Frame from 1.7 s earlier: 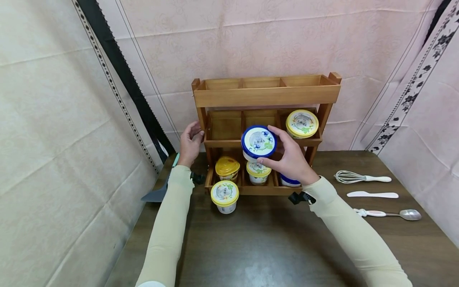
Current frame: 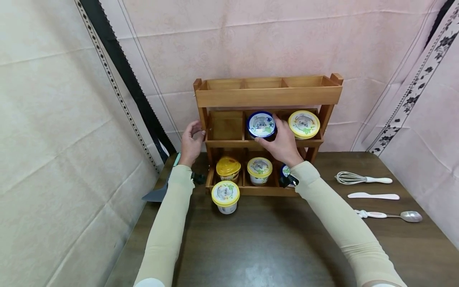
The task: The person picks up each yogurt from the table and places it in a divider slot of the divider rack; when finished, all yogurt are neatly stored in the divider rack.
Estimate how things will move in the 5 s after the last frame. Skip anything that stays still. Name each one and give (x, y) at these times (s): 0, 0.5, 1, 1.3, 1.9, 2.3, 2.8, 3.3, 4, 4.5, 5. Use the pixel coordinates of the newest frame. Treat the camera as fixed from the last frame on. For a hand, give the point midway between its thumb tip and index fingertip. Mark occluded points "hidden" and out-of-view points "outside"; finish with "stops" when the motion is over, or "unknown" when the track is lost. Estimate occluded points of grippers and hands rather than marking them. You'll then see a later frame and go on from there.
yogurt cup with yellow lid: (226, 197) (226, 197) (226, 197) (226, 197) (226, 197) (226, 197) (227, 198) (226, 200) (226, 195) (226, 181) (226, 163)
right hand: (263, 127) (267, 130) (263, 145) (254, 154) (239, 169) (231, 182) (224, 191) (225, 196) (225, 192) (227, 178) (227, 159)

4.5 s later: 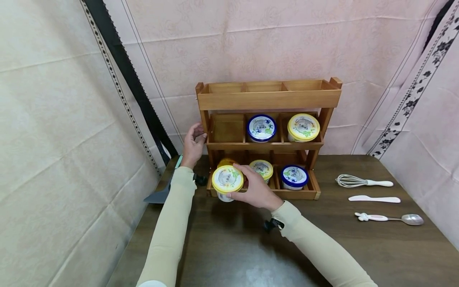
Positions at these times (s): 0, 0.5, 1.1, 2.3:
yogurt cup with yellow lid: (227, 183) (227, 164) (229, 145) (224, 129)
right hand: (228, 179) (228, 161) (230, 144) (225, 129)

